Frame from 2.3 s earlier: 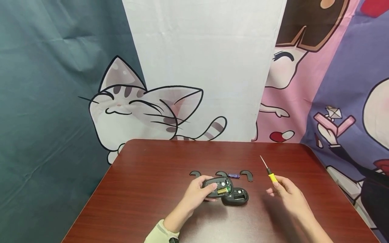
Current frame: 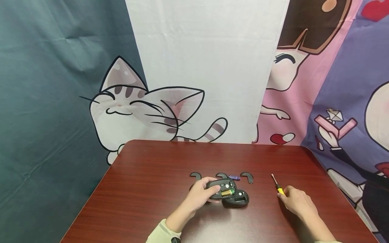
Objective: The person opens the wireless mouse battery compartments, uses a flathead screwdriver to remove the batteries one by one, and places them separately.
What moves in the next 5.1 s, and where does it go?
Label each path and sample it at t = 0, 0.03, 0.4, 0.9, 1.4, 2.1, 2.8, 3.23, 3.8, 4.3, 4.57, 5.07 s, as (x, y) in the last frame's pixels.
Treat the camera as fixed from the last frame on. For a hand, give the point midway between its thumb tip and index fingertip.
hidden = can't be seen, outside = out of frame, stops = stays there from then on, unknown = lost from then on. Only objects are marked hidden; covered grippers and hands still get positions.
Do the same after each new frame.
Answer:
black wireless mouse: (221, 189) (221, 189) (221, 188) (223, 188) (225, 188) (228, 189) (230, 190) (232, 191) (234, 189) (239, 186) (242, 186) (252, 190)
gold and green battery: (227, 193) (227, 193) (227, 192) (230, 192) (232, 192) (235, 192) (237, 194) (238, 195) (243, 192) (254, 186) (260, 181) (267, 176)
left hand: (220, 184) (220, 184) (219, 184) (221, 185) (223, 185) (226, 185) (228, 187) (229, 188) (232, 186) (235, 183) (238, 183) (249, 186)
right hand: (282, 195) (282, 195) (281, 188) (270, 182) (261, 184) (248, 193) (243, 196) (244, 197) (250, 193) (261, 188) (267, 183) (274, 178)

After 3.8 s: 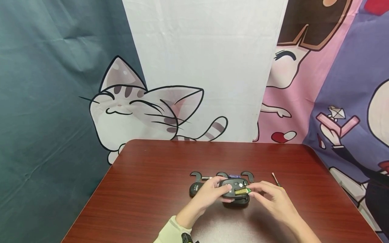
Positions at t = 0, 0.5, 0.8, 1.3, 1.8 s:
black wireless mouse: (234, 188) (239, 185) (242, 185) (253, 189) hidden
gold and green battery: (243, 191) (254, 185) (260, 181) (268, 175) hidden
left hand: (232, 185) (235, 183) (238, 183) (249, 186) unknown
right hand: (250, 193) (261, 187) (267, 183) (274, 177) unknown

